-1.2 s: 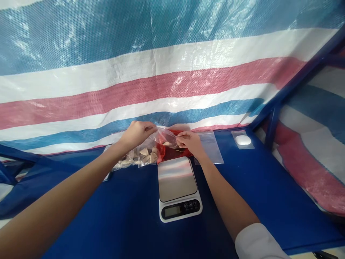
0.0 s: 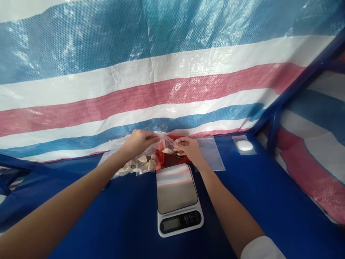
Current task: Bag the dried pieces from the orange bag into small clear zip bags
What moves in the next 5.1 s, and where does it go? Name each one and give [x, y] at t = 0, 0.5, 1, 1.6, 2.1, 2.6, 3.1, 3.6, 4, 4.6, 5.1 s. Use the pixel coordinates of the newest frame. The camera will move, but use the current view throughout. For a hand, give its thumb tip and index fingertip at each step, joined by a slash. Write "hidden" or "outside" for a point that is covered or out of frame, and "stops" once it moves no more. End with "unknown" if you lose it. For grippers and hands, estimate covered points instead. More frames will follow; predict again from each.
small clear zip bag: [166, 143] [165, 143] [167, 141] [167, 143] [165, 139] [163, 141] [164, 153] [166, 180] [170, 181] [172, 184] [195, 172]
left hand: [159, 138]/[156, 144] [159, 136]/[156, 141] [162, 135]/[160, 140] [160, 135]/[156, 142] [156, 133]/[154, 139] [154, 138]/[153, 141] [151, 152]/[152, 146] unknown
right hand: [174, 144]/[177, 142] [173, 144]/[174, 142] [176, 139]/[175, 141] [174, 141]/[174, 141] [173, 145]/[172, 148] [174, 143]/[174, 145] [180, 147]/[179, 147] [180, 164]/[176, 163] [185, 167]/[185, 161] [187, 168]/[187, 163] [205, 154]/[205, 146]

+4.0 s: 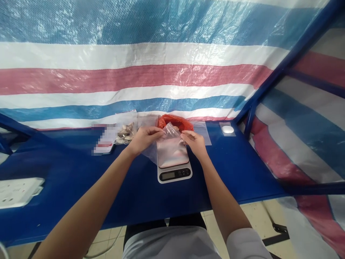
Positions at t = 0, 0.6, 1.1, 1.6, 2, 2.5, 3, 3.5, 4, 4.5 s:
small clear zip bag: [169, 143] [170, 145] [187, 139] [203, 131] [200, 130] stops
left hand: [166, 133]/[166, 135] [172, 131]/[171, 132] [182, 130]/[181, 131] [204, 143]/[204, 142] [204, 147]/[201, 145] [205, 148]/[201, 145] [205, 148]/[202, 144] [207, 146]/[204, 143] [178, 143]/[179, 138] [154, 156]/[155, 147]
right hand: [180, 135]/[180, 133] [183, 135]/[182, 134] [197, 126]/[197, 123] [207, 119]/[208, 117] [202, 120]/[200, 119] [202, 123]/[199, 122] [197, 131]/[194, 128] [201, 130]/[195, 128] [195, 145]/[192, 140] [191, 150]/[189, 143]

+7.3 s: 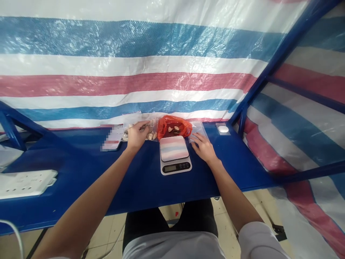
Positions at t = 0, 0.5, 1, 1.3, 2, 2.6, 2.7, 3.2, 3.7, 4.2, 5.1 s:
small clear zip bag with dried pieces: [148, 129] [166, 137] [161, 138] [163, 138] [167, 140] stops
left hand: [148, 127]/[150, 122] [162, 137]/[160, 135] [152, 138]/[149, 135] [160, 135]/[160, 133] [167, 132]/[166, 136] [167, 136]/[168, 139] [167, 136]/[168, 140] [163, 134]/[163, 135] [164, 135]/[164, 137] [158, 137]/[159, 136] [170, 144]/[166, 126]
right hand: [193, 142]/[188, 138] [178, 134]/[176, 127] [174, 133]/[174, 132] [169, 132]/[168, 130] [168, 132]/[166, 131] [168, 137]/[168, 139] [168, 137]/[168, 138] [171, 133]/[171, 134] [168, 137]/[166, 137] [172, 135]/[172, 135] [170, 135]/[170, 135]

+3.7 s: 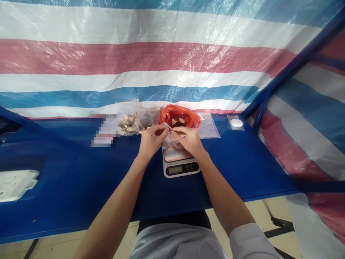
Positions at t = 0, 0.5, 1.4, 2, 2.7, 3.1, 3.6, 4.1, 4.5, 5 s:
small clear zip bag with dried pieces: [170, 138] [169, 136] [169, 136] [168, 133] [165, 131] [163, 128] [165, 122] [165, 124] stops
left hand: [168, 130]/[167, 132] [160, 132]/[161, 131] [174, 141]/[170, 119] [174, 137]/[168, 118] [172, 135]/[163, 116] [171, 127]/[167, 118] [168, 123]/[167, 115] [170, 125]/[168, 116] [170, 125]/[170, 118] [172, 127]/[171, 119]
right hand: [172, 132]/[170, 132] [178, 130]/[176, 129] [175, 130]/[174, 129] [169, 131]/[167, 132] [166, 125]/[164, 125] [169, 119]/[167, 119] [180, 120]/[177, 121] [179, 125]/[178, 125] [178, 124]/[175, 123] [172, 119]/[170, 116]

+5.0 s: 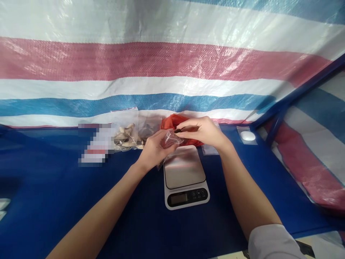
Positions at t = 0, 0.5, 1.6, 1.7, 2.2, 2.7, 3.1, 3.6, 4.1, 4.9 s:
left hand: [177, 144]/[176, 133] [179, 146]/[177, 134] [178, 143]/[177, 137] [177, 143]/[176, 136] [178, 144]/[176, 136] [178, 144]/[176, 137] [177, 143]/[174, 131] [177, 143]/[173, 130] [177, 144]/[174, 130] [171, 149]/[167, 133]
right hand: [178, 136]/[175, 131] [175, 139]/[167, 137] [186, 134]/[185, 135] [186, 133]/[185, 135] [187, 133]/[184, 134] [186, 133]/[183, 135] [185, 132]/[182, 134] [177, 134]/[172, 133] [172, 137]/[168, 136] [183, 123]/[180, 125]

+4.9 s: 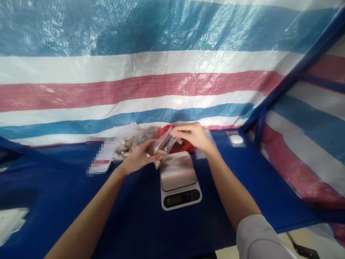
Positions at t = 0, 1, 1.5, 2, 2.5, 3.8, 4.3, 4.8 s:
small clear zip bag with dried pieces: [165, 145] [169, 134] [169, 132] [168, 131] [168, 129] [165, 133] [167, 130] [166, 126]
left hand: [164, 156]/[161, 142] [162, 134]/[165, 129] [162, 133]/[166, 115] [160, 127]/[159, 116] [162, 122]/[159, 121] [162, 124]/[158, 126] [164, 119]/[160, 121] [170, 115]/[166, 116]

